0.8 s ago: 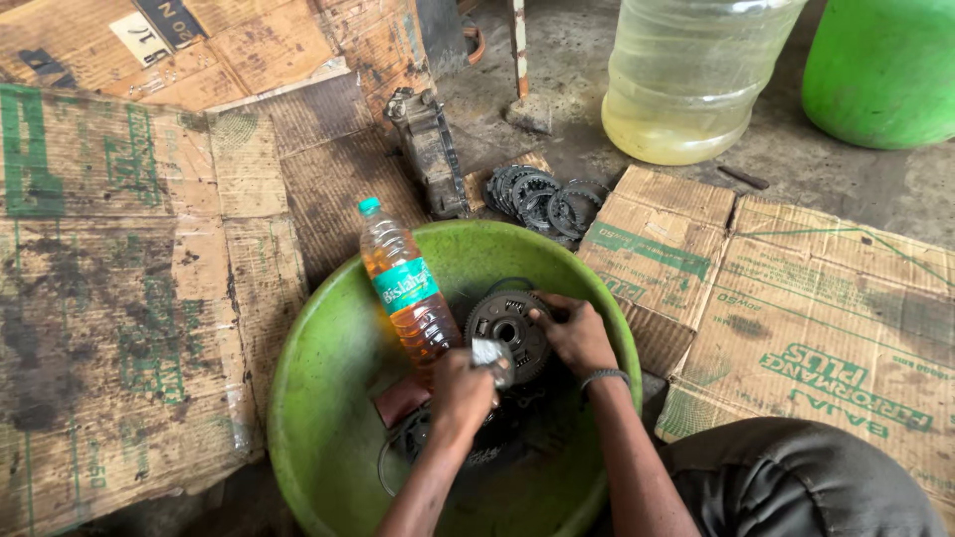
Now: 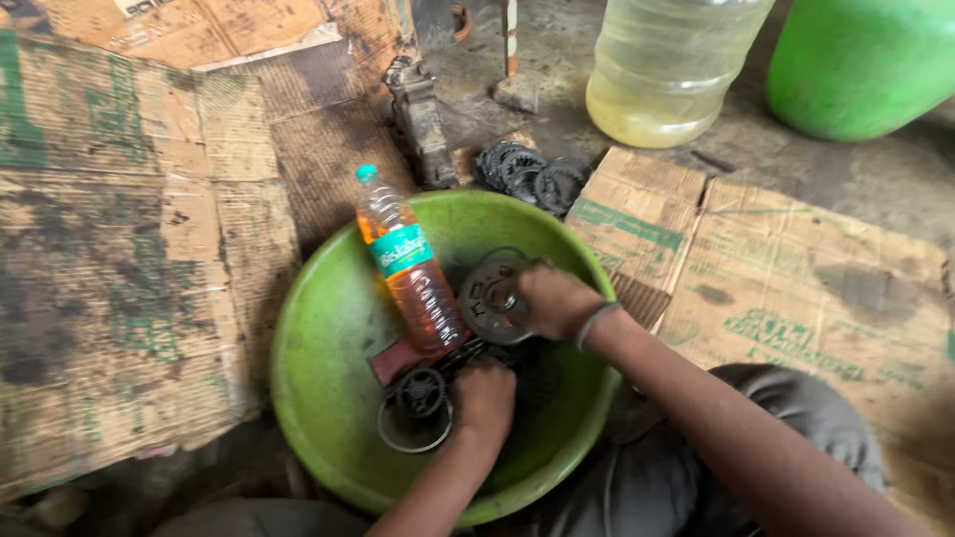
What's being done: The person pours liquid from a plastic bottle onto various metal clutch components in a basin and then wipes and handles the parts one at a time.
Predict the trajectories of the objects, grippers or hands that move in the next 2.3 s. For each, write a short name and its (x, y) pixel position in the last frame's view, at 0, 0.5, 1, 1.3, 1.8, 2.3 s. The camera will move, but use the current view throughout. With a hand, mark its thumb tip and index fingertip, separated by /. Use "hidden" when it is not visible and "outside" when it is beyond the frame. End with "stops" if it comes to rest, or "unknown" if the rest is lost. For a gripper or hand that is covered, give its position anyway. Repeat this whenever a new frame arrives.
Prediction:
round metal clutch hub: (500, 300) (498, 305) (515, 315) (513, 311) (509, 293) (502, 298)
small brush with silver-grey handle: hidden hidden (496, 279) (500, 267) (490, 264) (470, 271)
left hand: (495, 389)/(497, 391) (525, 397)/(521, 391) (502, 285)/(506, 264) (508, 275)/(509, 252) (503, 270)/(499, 248) (487, 279)/(478, 258)
right hand: (524, 309)/(527, 297) (512, 326)/(500, 304) (522, 313)/(510, 303) (510, 333)/(505, 306) (510, 327)/(504, 302) (502, 320)/(510, 305)

